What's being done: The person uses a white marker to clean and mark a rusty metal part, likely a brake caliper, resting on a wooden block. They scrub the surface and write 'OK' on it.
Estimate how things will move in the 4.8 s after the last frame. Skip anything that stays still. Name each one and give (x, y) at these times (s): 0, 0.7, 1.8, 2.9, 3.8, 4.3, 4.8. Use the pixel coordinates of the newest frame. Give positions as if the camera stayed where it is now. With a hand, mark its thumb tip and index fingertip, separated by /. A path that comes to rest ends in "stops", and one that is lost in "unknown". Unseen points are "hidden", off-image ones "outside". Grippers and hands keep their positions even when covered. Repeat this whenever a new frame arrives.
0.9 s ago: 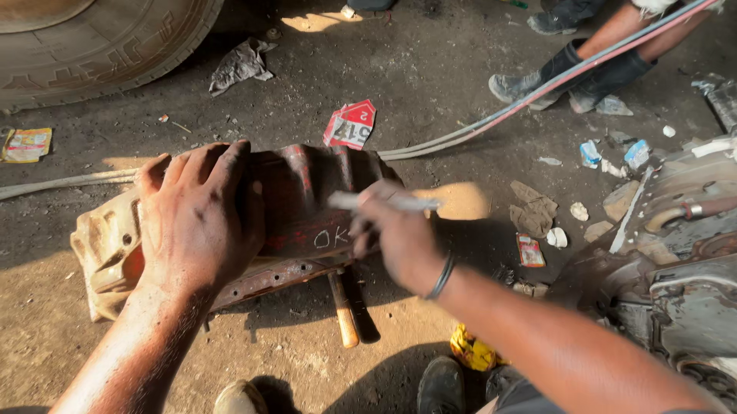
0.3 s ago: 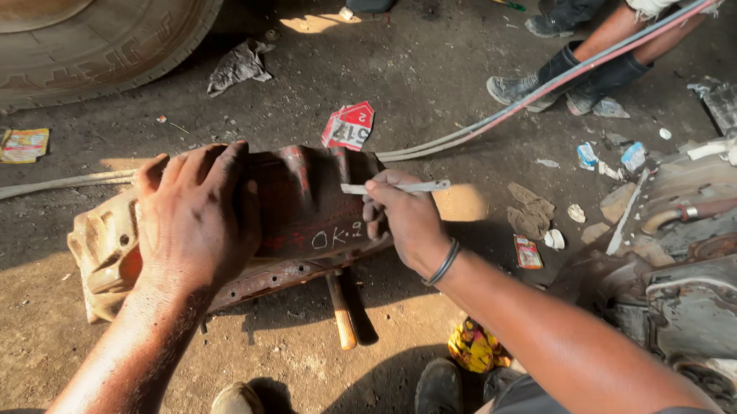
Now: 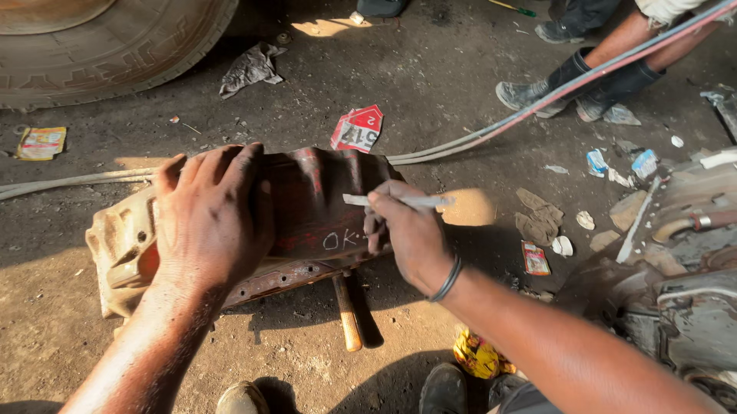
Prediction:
thin white marker-like stick: (397, 201) (359, 231) (405, 187) (423, 195) (417, 233) (410, 215) (411, 205)
right hand: (362, 208)/(360, 220) (341, 223)/(339, 234) (375, 186)/(371, 198) (393, 199)/(389, 215) (395, 220)/(401, 217) (396, 207)/(406, 207) (395, 195)/(406, 197)

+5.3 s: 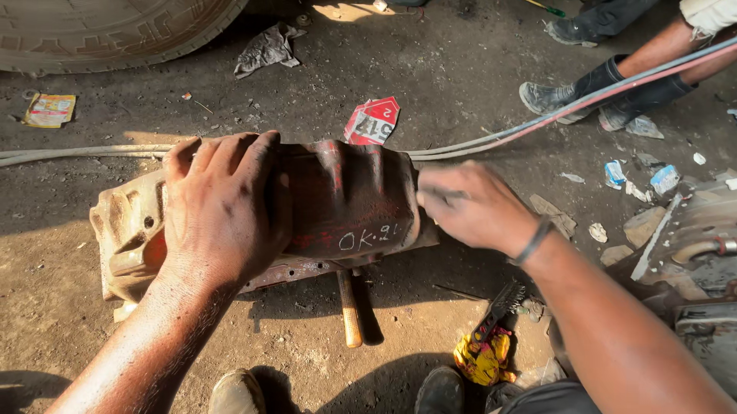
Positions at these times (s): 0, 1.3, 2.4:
thin white marker-like stick: (440, 193) (435, 172) (434, 164)
left hand: (279, 182)/(269, 133) (280, 185)/(271, 137) (282, 196)/(273, 159)

